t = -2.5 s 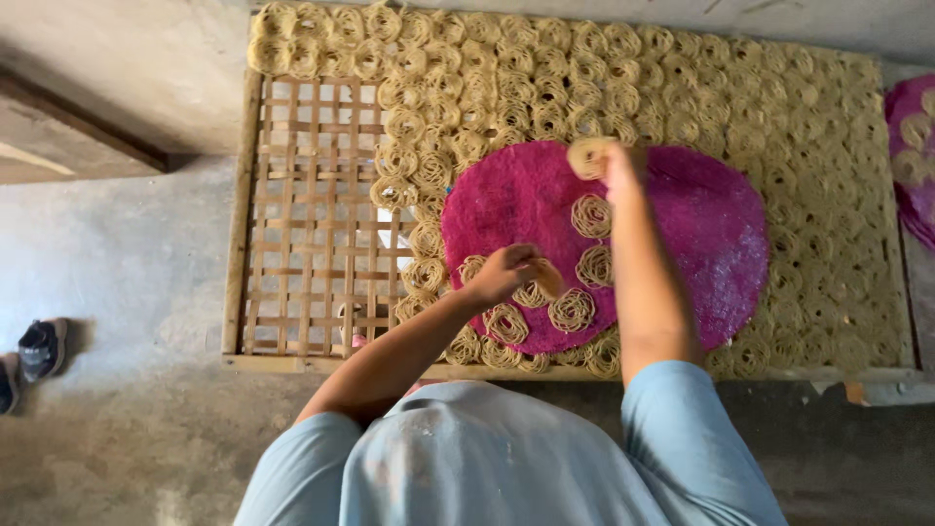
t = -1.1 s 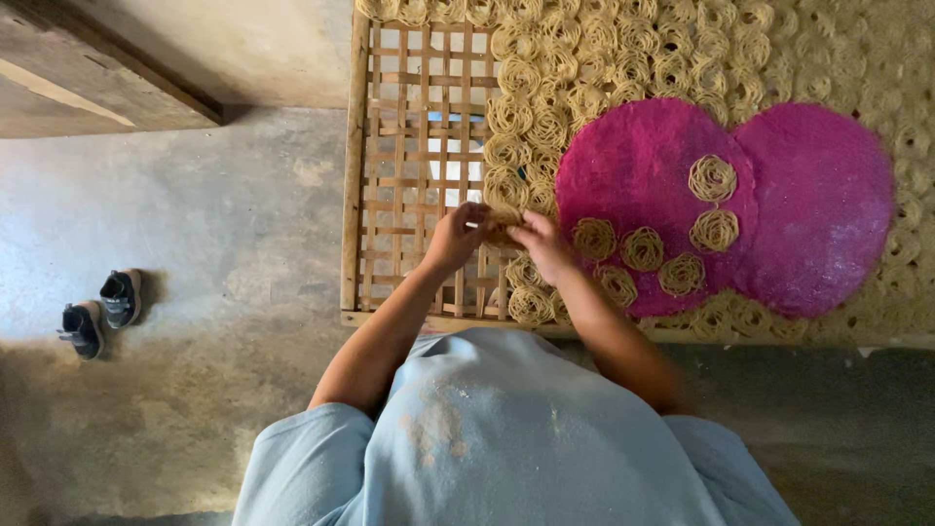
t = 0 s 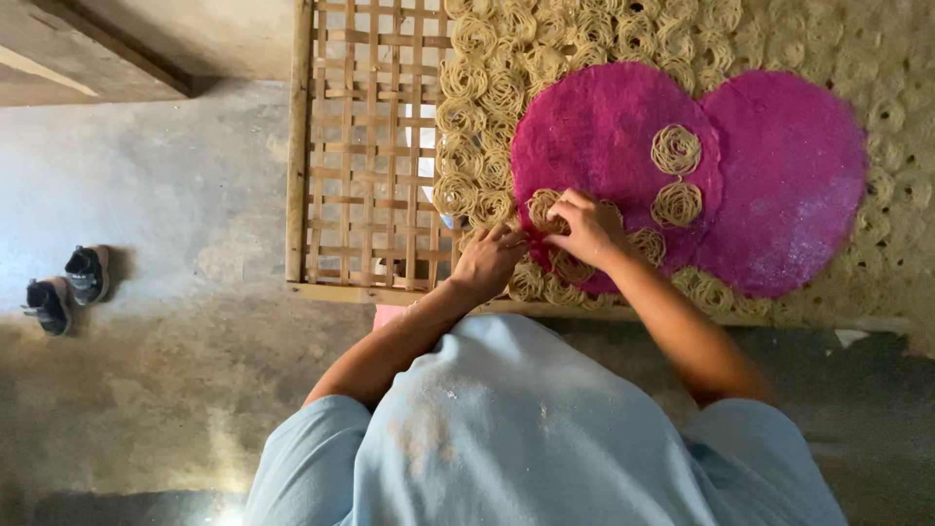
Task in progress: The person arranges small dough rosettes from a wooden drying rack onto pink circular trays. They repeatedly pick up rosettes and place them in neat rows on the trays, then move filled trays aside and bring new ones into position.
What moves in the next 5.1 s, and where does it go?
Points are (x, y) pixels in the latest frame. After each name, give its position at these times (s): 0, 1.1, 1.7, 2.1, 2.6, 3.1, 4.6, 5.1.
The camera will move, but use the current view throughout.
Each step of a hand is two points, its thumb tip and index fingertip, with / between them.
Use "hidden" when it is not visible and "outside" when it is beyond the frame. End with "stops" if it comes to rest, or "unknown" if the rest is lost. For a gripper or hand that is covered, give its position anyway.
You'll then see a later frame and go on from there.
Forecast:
dough rosette: (546, 210) (451, 233) (450, 232) (450, 232) hidden hidden hidden hidden
dough rosette: (573, 263) (573, 263) (568, 265) (462, 276) (451, 272) (451, 272) hidden hidden
dough rosette: (608, 218) (608, 218) (608, 218) (608, 218) (608, 218) (590, 227) (435, 1) (435, 1)
left hand: (509, 264)/(528, 246) (434, 231)/(430, 219) (519, 253)/(543, 232) (430, 190)/(443, 174) (440, 221)/(455, 208) (546, 237)/(547, 212) (436, 155)/(444, 140) (572, 246)/(594, 231)
right hand: (551, 232)/(557, 215) (463, 225)/(467, 213) (579, 261)/(580, 253) (476, 285)/(476, 273) (524, 248)/(516, 236) (580, 228)/(592, 224) (572, 82)/(589, 58) (650, 174)/(660, 166)

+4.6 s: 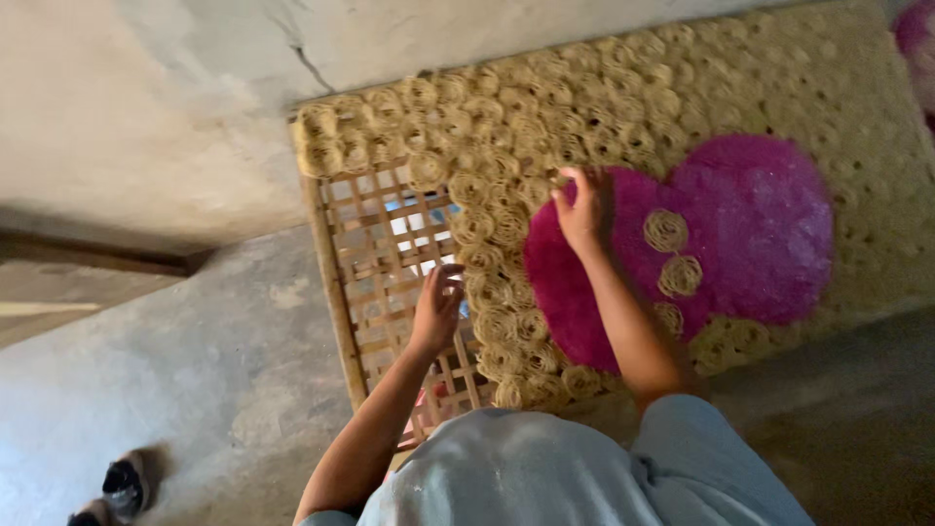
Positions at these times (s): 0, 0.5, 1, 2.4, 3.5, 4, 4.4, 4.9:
dough rosette: (665, 231) (660, 227) (732, 223) (425, 197) (431, 201) (431, 201) (431, 201) hidden
dough rosette: (679, 276) (679, 276) (696, 279) (372, 323) hidden hidden hidden hidden
dough rosette: (666, 319) (666, 319) (666, 319) (666, 319) (666, 319) (659, 324) (686, 307) (487, 295)
left hand: (460, 288)/(461, 271) (600, 322)/(613, 302) (648, 271)/(651, 247) (398, 312)/(387, 294) (460, 306)/(460, 282) (603, 337)/(615, 310) (603, 342)/(614, 317) (472, 284)/(473, 274)
right hand: (554, 190)/(564, 172) (644, 240)/(651, 232) (715, 212)/(719, 210) (432, 186)/(427, 164) (481, 244)/(485, 215) (632, 340)/(643, 330) (690, 289)/(683, 290) (490, 287)/(482, 265)

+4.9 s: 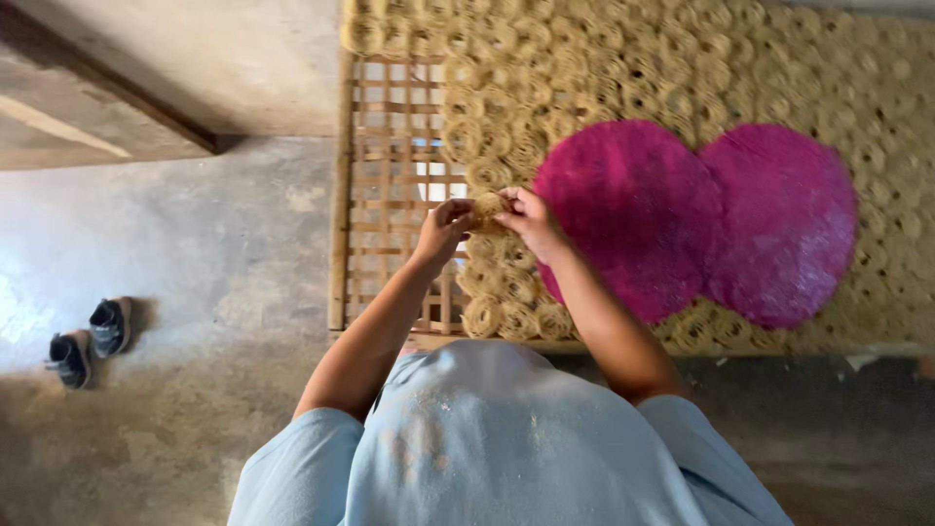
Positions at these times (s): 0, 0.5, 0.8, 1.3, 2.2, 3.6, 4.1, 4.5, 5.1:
pink circular tray: (625, 216) (625, 216) (625, 216) (738, 220) (855, 246) outside outside outside hidden
pink circular tray: (771, 222) (771, 222) (771, 222) (836, 250) (739, 234) outside outside hidden hidden
dough rosette: (488, 212) (456, 165) hidden hidden hidden hidden hidden hidden hidden
left hand: (477, 205)/(482, 199) (443, 173)/(442, 163) (396, 223)/(400, 203) (461, 261)/(464, 247) (733, 216)/(750, 204) (930, 254)/(932, 240) outside outside (879, 403)/(878, 391)
right hand: (493, 212)/(492, 190) (469, 170)/(473, 149) (646, 196)/(666, 185) (797, 219)/(817, 225) (821, 229)/(836, 225) outside outside outside outside

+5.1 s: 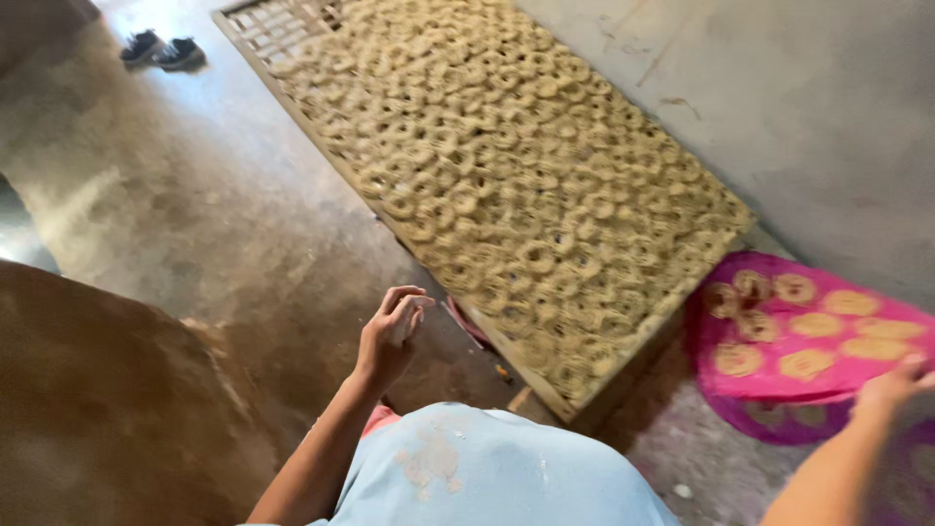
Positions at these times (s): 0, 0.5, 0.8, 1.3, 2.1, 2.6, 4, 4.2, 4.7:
pink circular tray: (811, 329) (649, 157) (435, 20) (419, 93) (413, 84) stops
dough rosette: (738, 358) (492, 174) (345, 64) (355, 90) (359, 56) (320, 38) (349, 52) stops
dough rosette: (720, 300) (497, 133) (359, 30) (369, 68) (390, 47) (390, 47) (320, 43) (319, 57) (325, 50)
dough rosette: (806, 362) (565, 191) (419, 88) (408, 146) (381, 124) (362, 110) stops
dough rosette: (755, 324) (537, 154) (395, 43) (399, 107) stops
dough rosette: (874, 348) (620, 145) (458, 14) (436, 110) (384, 105) stops
dough rosette: (751, 285) (533, 112) (393, 1) (397, 56) (424, 46) stops
dough rosette: (793, 288) (574, 91) outside (431, 51) (453, 67) stops
dough rosette: (815, 324) (578, 120) outside (424, 77) stops
dough rosette: (850, 302) (623, 89) outside (455, 62) (461, 92) stops
left hand: (418, 312)/(426, 302) (242, 244)/(250, 235) (329, 118)/(358, 128) (365, 171)/(376, 169) (334, 88)/(348, 101) (342, 63)/(355, 88) (340, 64)/(348, 81) (330, 72)/(339, 89) (309, 74)/(316, 83)
right hand: (889, 360)/(874, 363) (735, 52)/(724, 56) outside (505, 103)/(512, 106) (388, 109)/(392, 106) (342, 71)/(350, 78) (324, 68)/(334, 62) (326, 84)/(334, 89) (341, 81)/(351, 78)

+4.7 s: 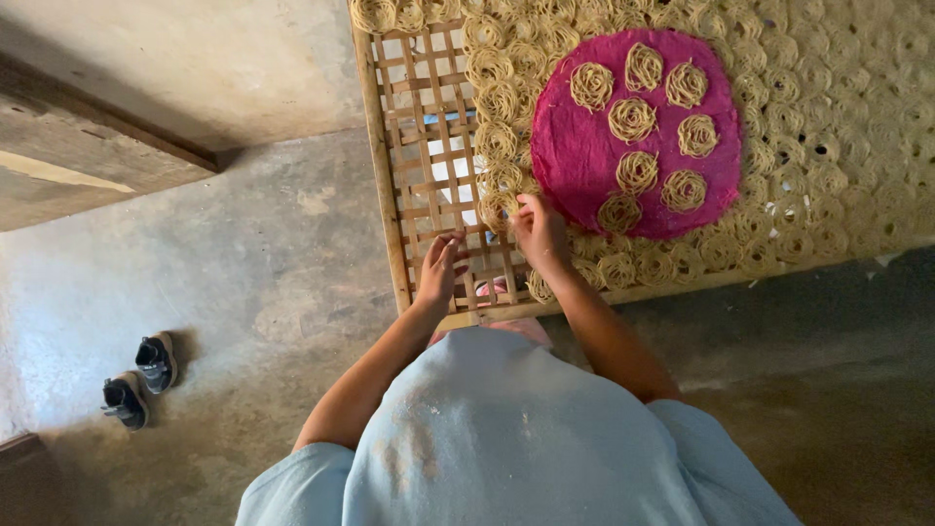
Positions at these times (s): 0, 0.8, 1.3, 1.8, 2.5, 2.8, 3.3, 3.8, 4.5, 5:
dough rosette: (618, 213) (613, 210) (508, 243) (502, 248) (502, 248) (502, 248) hidden hidden hidden hidden
dough rosette: (637, 171) (637, 171) (637, 171) (632, 173) (507, 283) (504, 287) hidden hidden hidden hidden
dough rosette: (682, 190) (682, 190) (682, 190) (682, 190) (682, 190) (682, 190) (678, 186) (666, 166) (435, 39) (446, 42)
left hand: (455, 239)/(463, 236) (490, 249)/(497, 244) (462, 252)/(467, 247) (474, 257)/(479, 249) (468, 267)/(473, 260) (481, 284)/(489, 276) (547, 242)/(559, 220) (570, 206)/(565, 182) (396, 158)/(398, 152) (422, 167)/(423, 156)
right hand: (513, 210)/(518, 196) (597, 212)/(610, 209) (504, 260)/(505, 245) (634, 160)/(649, 148) (518, 298)/(513, 285) (537, 290)/(529, 276) (659, 190)/(675, 187) (681, 163)/(675, 156) (439, 23)/(443, 6) (576, 115)/(590, 96)

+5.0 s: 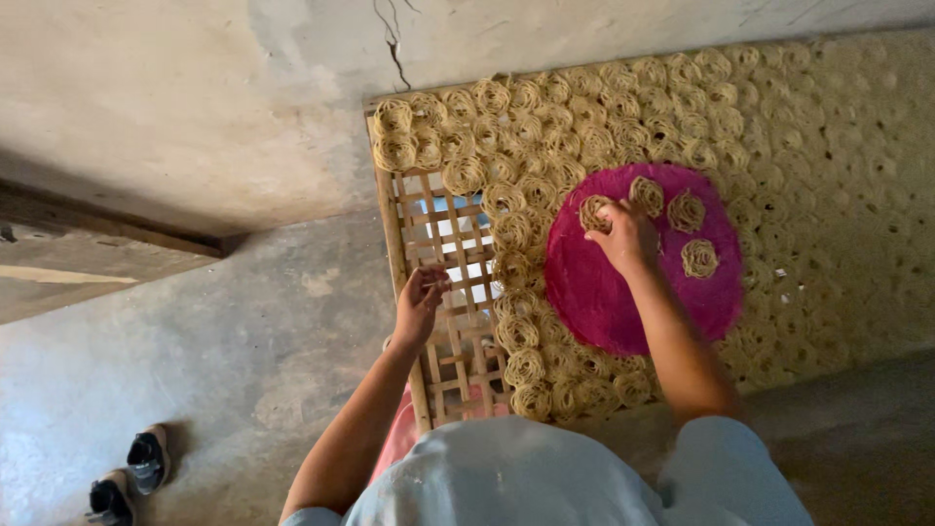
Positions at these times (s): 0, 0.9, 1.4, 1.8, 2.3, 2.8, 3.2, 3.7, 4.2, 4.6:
dough rosette: (596, 215) (426, 181) (427, 183) (427, 183) (427, 183) hidden hidden hidden hidden hidden
dough rosette: (646, 196) (646, 196) (643, 195) (642, 185) (586, 147) (400, 177) (402, 184) stops
dough rosette: (636, 244) (636, 244) (636, 244) (636, 244) (636, 244) (636, 244) (633, 243) (631, 242) (657, 245) (739, 205)
left hand: (442, 281)/(442, 270) (430, 286)/(431, 275) (507, 312)/(514, 289) (551, 318)/(578, 288) (479, 295)/(486, 273) (427, 300)/(429, 278) (431, 247)/(418, 224) (383, 182)/(375, 181) (390, 191)/(373, 184) (368, 205)/(356, 196)
right hand: (585, 230)/(598, 215) (426, 172)/(421, 152) (615, 206)/(639, 193) (648, 192)/(652, 191) (581, 133)/(589, 121) (407, 161)/(397, 145) (596, 224)/(613, 212) (617, 254)/(625, 244) (668, 235)/(669, 234) (718, 195)/(723, 197)

